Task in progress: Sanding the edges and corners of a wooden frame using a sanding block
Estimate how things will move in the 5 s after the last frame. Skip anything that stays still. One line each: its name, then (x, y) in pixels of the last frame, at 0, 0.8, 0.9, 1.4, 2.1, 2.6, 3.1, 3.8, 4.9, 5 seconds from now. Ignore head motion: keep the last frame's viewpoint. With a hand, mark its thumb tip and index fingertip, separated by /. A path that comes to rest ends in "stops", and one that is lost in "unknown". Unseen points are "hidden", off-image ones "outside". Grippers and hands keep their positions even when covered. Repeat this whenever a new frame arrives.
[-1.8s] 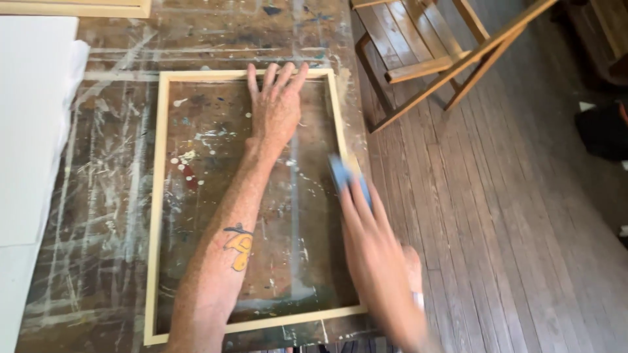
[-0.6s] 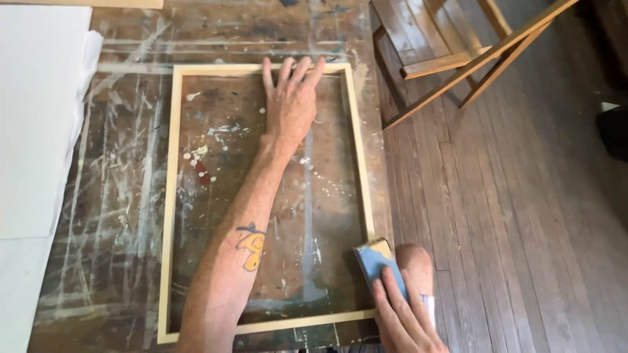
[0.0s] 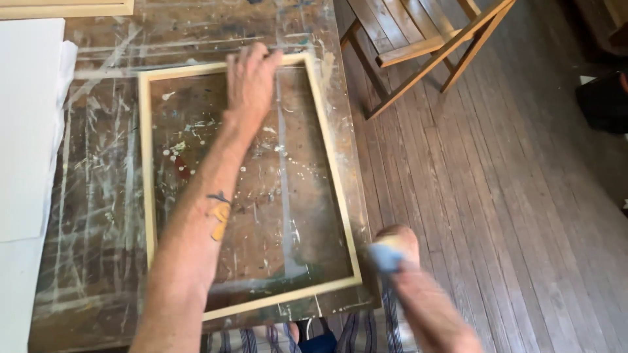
light wooden frame: (245, 184) (222, 198) (222, 199) (214, 212) (208, 211) (207, 213) (209, 211) (213, 213) stops
blue sanding block: (390, 260) (374, 204) (362, 202) (343, 154) (351, 208) (350, 221) (354, 230) (356, 230) (345, 149) (345, 147)
left hand: (273, 68)/(279, 52) (276, 120)/(273, 82) (304, 119)/(301, 91) (301, 119)/(308, 109) (300, 121)/(309, 110) (303, 123)/(307, 110) (304, 121)/(311, 111) stops
right hand: (391, 270)/(380, 273) (372, 240)/(370, 205) (364, 240)/(360, 206) (352, 186)/(338, 159) (361, 252)/(348, 215) (360, 264)/(346, 225) (359, 273)/(345, 236) (376, 270)/(352, 236) (345, 177)/(336, 152) (346, 181)/(338, 155)

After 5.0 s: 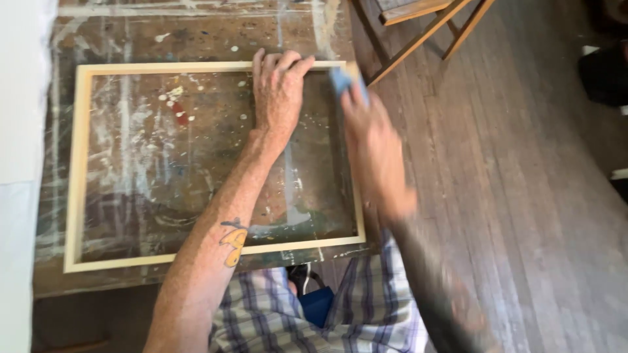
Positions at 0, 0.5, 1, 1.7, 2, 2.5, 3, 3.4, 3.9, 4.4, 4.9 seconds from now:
light wooden frame: (214, 162) (216, 162) (213, 161) (209, 162) (214, 162) (217, 163) (215, 164) (214, 157) (245, 147) (236, 148) (239, 144)
blue sanding block: (350, 88) (351, 89) (353, 93) (363, 226) (352, 82) (353, 75) (350, 73) (441, 232) (408, 182) (334, 106) (326, 122)
left hand: (303, 71)/(314, 60) (304, 69)/(315, 58) (303, 69)/(315, 59) (307, 75)/(311, 59) (305, 71)/(314, 59) (303, 70)/(315, 59) (305, 71)/(314, 62) (296, 57)/(297, 40) (157, 57)/(137, 25) (281, 20)/(283, 1) (297, 18)/(296, 2)
right hand: (350, 125)/(343, 97) (353, 126)/(343, 99) (352, 126)/(343, 104) (369, 271)/(356, 239) (348, 112)/(344, 86) (347, 102)/(343, 80) (347, 108)/(342, 76) (440, 273)/(443, 246) (404, 216)/(407, 180) (327, 138)/(329, 108) (322, 164)/(320, 131)

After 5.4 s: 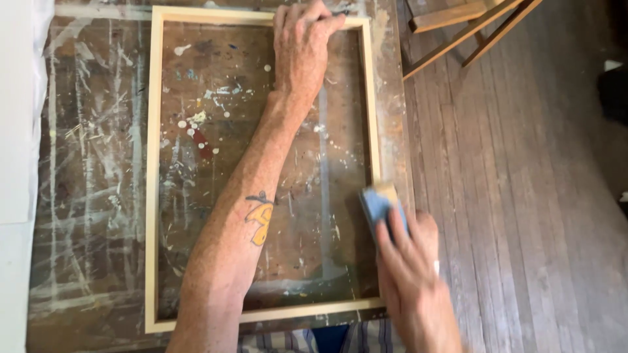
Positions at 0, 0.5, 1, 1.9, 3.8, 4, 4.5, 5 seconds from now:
blue sanding block: (384, 211) (382, 218) (385, 239) (378, 54) (381, 247) (376, 62) (385, 109) (387, 171)
right hand: (380, 266)/(383, 225) (377, 269)/(375, 231) (390, 300)/(380, 255) (373, 88)/(369, 53) (402, 305)/(381, 261) (377, 87)/(367, 67) (390, 151)/(378, 113) (393, 215)/(382, 177)

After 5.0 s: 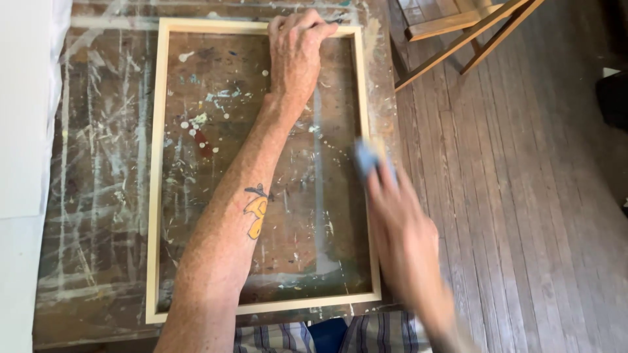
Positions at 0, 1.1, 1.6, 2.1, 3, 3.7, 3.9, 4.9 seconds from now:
blue sanding block: (375, 165) (368, 159) (373, 209) (370, 231) (368, 48) (370, 166) (373, 161) (376, 236)
right hand: (382, 207)/(371, 171) (371, 202)/(363, 162) (369, 258)/(366, 217) (369, 281)/(365, 246) (370, 82)/(360, 47) (381, 212)/(368, 169) (381, 209)/(367, 168) (383, 287)/(374, 255)

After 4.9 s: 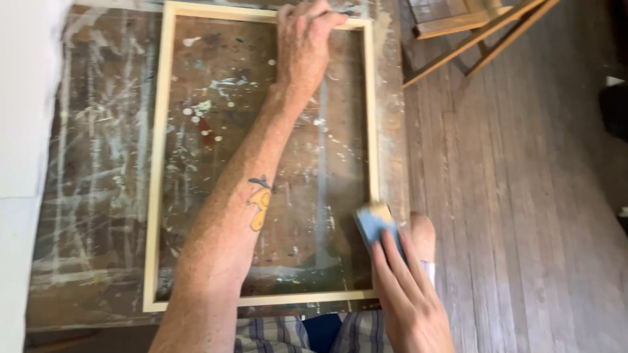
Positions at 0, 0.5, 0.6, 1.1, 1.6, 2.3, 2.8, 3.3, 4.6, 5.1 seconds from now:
light wooden frame: (267, 157) (261, 158) (263, 154) (276, 155) (213, 202) (274, 259) (300, 266) (316, 244) (321, 256) (305, 244)
blue sanding block: (379, 230) (381, 134) (389, 265) (489, 336) (453, 349) (278, 293) (295, 294) (311, 294) (294, 206) (287, 222)
left hand: (334, 23)/(348, 18) (335, 24)/(345, 14) (336, 23)/(346, 12) (183, 274)/(130, 256) outside (240, 344)/(211, 345) (246, 337)/(221, 344) (235, 339)/(213, 345) (243, 345)/(233, 333) (244, 339)/(231, 331)
right hand: (384, 282)/(376, 249) (402, 185)/(384, 148) (408, 326)/(395, 283) (510, 316)/(475, 284) (477, 335)/(445, 290) (285, 326)/(266, 297) (311, 300)/(311, 293) (344, 329)/(287, 312) (328, 275)/(333, 261) (339, 299)/(318, 263)

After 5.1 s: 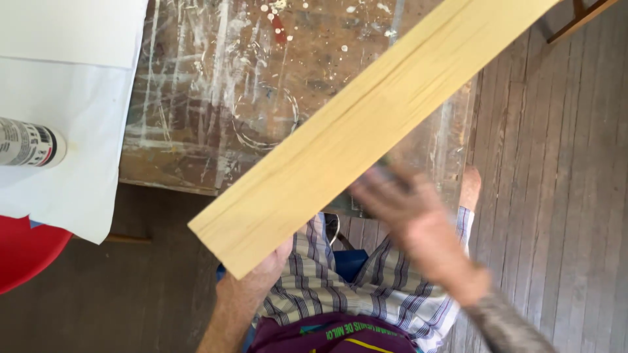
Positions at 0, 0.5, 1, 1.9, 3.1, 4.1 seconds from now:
light wooden frame: (368, 123) (350, 116) (289, 96) (269, 101) (291, 94) (310, 86)
blue sanding block: (347, 118) (339, 132) (330, 146) (352, 124) (344, 106) (418, 75)
left hand: (300, 198)/(289, 191) (306, 196)/(289, 187) (230, 202)/(230, 193) (306, 157)/(301, 152) stops
right hand: (385, 197)/(370, 161) (403, 146)/(394, 119) (350, 188)/(339, 158) (363, 169)/(359, 131) (385, 151)/(369, 119) (456, 113)/(442, 79)

